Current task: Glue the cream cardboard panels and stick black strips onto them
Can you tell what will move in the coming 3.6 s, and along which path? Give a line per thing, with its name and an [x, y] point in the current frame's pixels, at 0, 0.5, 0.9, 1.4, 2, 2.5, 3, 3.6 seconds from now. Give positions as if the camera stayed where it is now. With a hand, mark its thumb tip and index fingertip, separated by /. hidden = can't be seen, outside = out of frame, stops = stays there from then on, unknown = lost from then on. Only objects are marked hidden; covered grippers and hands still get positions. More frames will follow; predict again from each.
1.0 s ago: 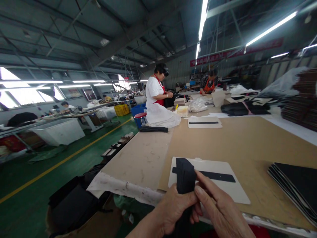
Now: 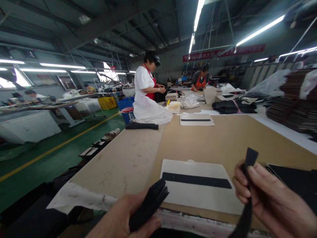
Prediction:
bundle of black strips: [139, 218] [152, 182] [152, 183] [152, 183] [152, 182] [148, 180] stops
black strip: [245, 215] [208, 171] [202, 169] [202, 169] [198, 169] [196, 169] [194, 169] [193, 169]
left hand: [158, 217]/[159, 214] [165, 185]/[168, 177] [165, 188]/[168, 176] [165, 188]/[167, 178] [166, 187]/[166, 177] [160, 185]/[166, 178] [158, 184]/[166, 177] [160, 182]/[168, 171]
right hand: [243, 170]/[237, 176] [175, 159]/[177, 160] [173, 164]/[173, 163] [173, 165]/[172, 164] [172, 164]/[171, 163] [213, 166]/[216, 167] [219, 166]/[220, 166] [219, 166]/[218, 166]

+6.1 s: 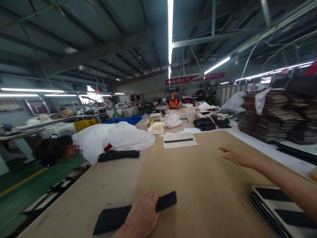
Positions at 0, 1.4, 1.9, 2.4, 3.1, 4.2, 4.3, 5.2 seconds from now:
bundle of black strips: [136, 212] [140, 218] outside outside outside outside outside outside
cream cardboard panel: [179, 140] [179, 186] outside stops
black strip: hidden hidden hidden outside outside [171, 215] stops
left hand: [153, 214]/[158, 200] [158, 214]/[158, 204] outside outside outside outside outside outside
right hand: [224, 155]/[218, 149] [201, 193]/[204, 199] outside/[189, 229] outside/[163, 237] [227, 230]/[225, 225] [143, 222]/[142, 223] [145, 222]/[143, 224] [194, 209]/[194, 206]

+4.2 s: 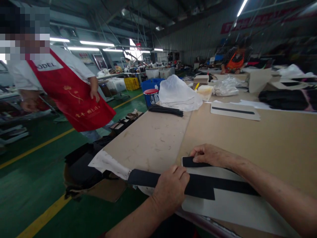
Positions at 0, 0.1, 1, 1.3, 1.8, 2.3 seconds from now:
bundle of black strips: [170, 183] [170, 183] [167, 180] [162, 179] stops
black strip: [224, 167] [224, 167] [222, 167] [219, 167] [216, 165] [215, 165]
left hand: [185, 186]/[188, 179] [185, 186]/[188, 180] [181, 187]/[188, 177] [178, 185]/[187, 176] [175, 184]/[186, 176] [175, 185]/[187, 176]
right hand: [194, 160]/[192, 161] [195, 161]/[192, 161] [252, 174]/[250, 172] [255, 173]/[261, 175] [256, 168]/[259, 166] [255, 169]/[257, 168]

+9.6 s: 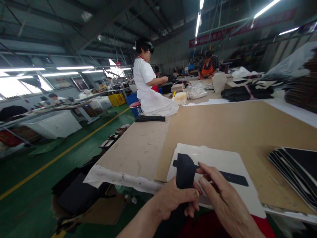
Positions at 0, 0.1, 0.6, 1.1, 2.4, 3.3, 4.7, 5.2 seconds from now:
bundle of black strips: [182, 197] [184, 198] [188, 196] [164, 188] [164, 168] [159, 166] hidden [158, 164]
black strip: hidden hidden [197, 183] [261, 201] [206, 155] [206, 156] [203, 159] [203, 157]
left hand: [200, 193]/[200, 197] [204, 197]/[201, 200] [207, 191]/[204, 192] [182, 195]/[176, 198] [176, 171]/[179, 161] [172, 168]/[179, 161] unknown
right hand: [201, 179]/[196, 166] [198, 179]/[192, 166] [201, 183]/[198, 186] [261, 158]/[256, 163] [183, 152]/[183, 152] [233, 160]/[232, 158] [236, 160]/[239, 163] [236, 160]/[234, 162]

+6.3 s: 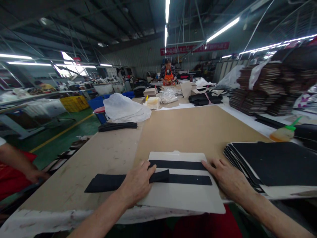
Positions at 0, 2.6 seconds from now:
left hand: [149, 180]/[157, 167] [145, 183]/[151, 173]

